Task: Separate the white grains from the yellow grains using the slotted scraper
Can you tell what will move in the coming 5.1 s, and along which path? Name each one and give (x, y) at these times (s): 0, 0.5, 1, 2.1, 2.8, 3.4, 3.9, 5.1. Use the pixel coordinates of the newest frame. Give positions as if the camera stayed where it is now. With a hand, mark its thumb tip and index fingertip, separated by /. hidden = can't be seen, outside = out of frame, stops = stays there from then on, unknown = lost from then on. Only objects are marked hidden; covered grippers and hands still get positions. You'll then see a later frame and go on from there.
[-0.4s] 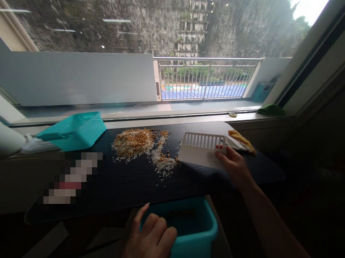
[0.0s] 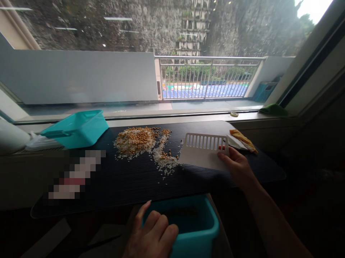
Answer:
white slotted scraper: (204, 150) (219, 171) (206, 147) (201, 148) (199, 150) (197, 151) (209, 160) (190, 163)
teal plastic bin: (180, 226) (194, 224) (181, 225) (179, 226) (178, 226) (178, 226) (176, 226) (170, 228)
left hand: (165, 233)/(173, 238) (182, 228)/(191, 231) (165, 237)/(175, 239) (164, 237)/(175, 236) (162, 236)/(174, 235) (160, 238)/(173, 237) (160, 236)/(173, 235) (151, 235)/(165, 234)
right hand: (217, 151)/(218, 148) (237, 170)/(236, 166) (217, 148)/(218, 146) (214, 150)/(214, 147) (212, 151)/(211, 148) (210, 150)/(209, 148) (224, 160)/(224, 156) (206, 162)/(205, 158)

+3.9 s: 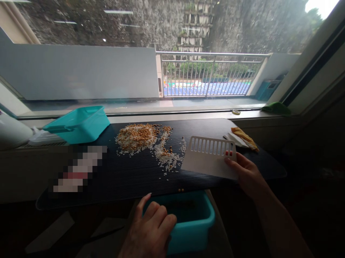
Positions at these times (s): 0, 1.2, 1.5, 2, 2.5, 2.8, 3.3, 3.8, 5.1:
white slotted scraper: (210, 157) (191, 160) (199, 173) (194, 143) (188, 148) (191, 148) (189, 151) (181, 152) (196, 154)
teal plastic bin: (177, 220) (171, 221) (169, 222) (170, 220) (169, 220) (169, 220) (168, 220) (157, 220) (160, 225)
small pile of white and yellow grains: (169, 156) (164, 152) (166, 155) (166, 155) (163, 157) (164, 157) (163, 157) hidden (160, 156)
left hand: (161, 229)/(173, 228) (152, 228)/(166, 227) (155, 230)/(166, 229) (155, 228)/(167, 226) (154, 229)/(167, 227) (154, 228)/(167, 226) (154, 228)/(167, 225) (140, 228)/(154, 225) (145, 230)/(158, 226)
right hand: (225, 157)/(225, 153) (207, 158)/(206, 155) (216, 170)/(214, 165) (205, 143)/(205, 140) (200, 147)/(200, 145) (204, 147)/(204, 145) (202, 149)/(201, 145) (195, 150)/(194, 147) (209, 156)/(208, 153)

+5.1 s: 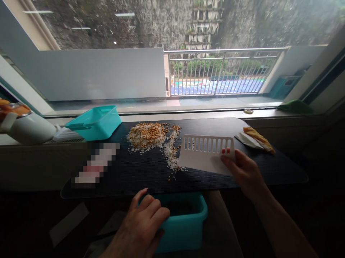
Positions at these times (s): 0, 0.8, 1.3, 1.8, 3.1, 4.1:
white slotted scraper: (207, 153) (188, 171) (203, 143) (187, 148) (196, 150) (195, 150)
teal plastic bin: (171, 221) (157, 225) (170, 222) stops
small pile of white and yellow grains: (172, 154) (172, 155) (172, 155) (164, 163) (166, 158) (166, 159)
left hand: (157, 225)/(169, 222) (139, 228)/(153, 227) (150, 229)/(165, 222) (152, 229)/(165, 221) (154, 227)/(168, 221) (153, 227)/(167, 222)
right hand: (221, 156)/(220, 152) (205, 170)/(204, 168) (214, 144)/(215, 142) (200, 148)/(200, 146) (210, 151)/(209, 149) (209, 151)/(208, 148)

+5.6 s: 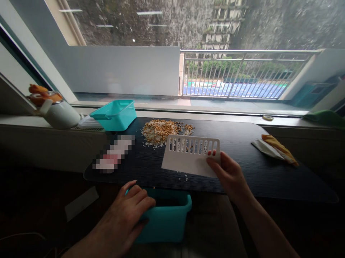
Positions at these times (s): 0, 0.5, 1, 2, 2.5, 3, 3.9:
white slotted scraper: (191, 154) (210, 150) (207, 149) (198, 153) (201, 162) (227, 138) (211, 146)
teal plastic bin: (158, 214) (167, 216) (172, 216) (168, 216) (168, 215) (177, 215) (178, 216)
left hand: (138, 216)/(155, 211) (146, 219)/(164, 214) (150, 218)/(169, 213) (146, 217)/(166, 214) (149, 216)/(166, 213) (156, 216)/(174, 212) (158, 216)/(174, 213)
right hand: (206, 158)/(206, 155) (225, 153)/(225, 151) (221, 152)/(220, 149) (214, 153)/(212, 150) (217, 163)/(215, 160) (238, 141)/(240, 139) (224, 148)/(224, 145)

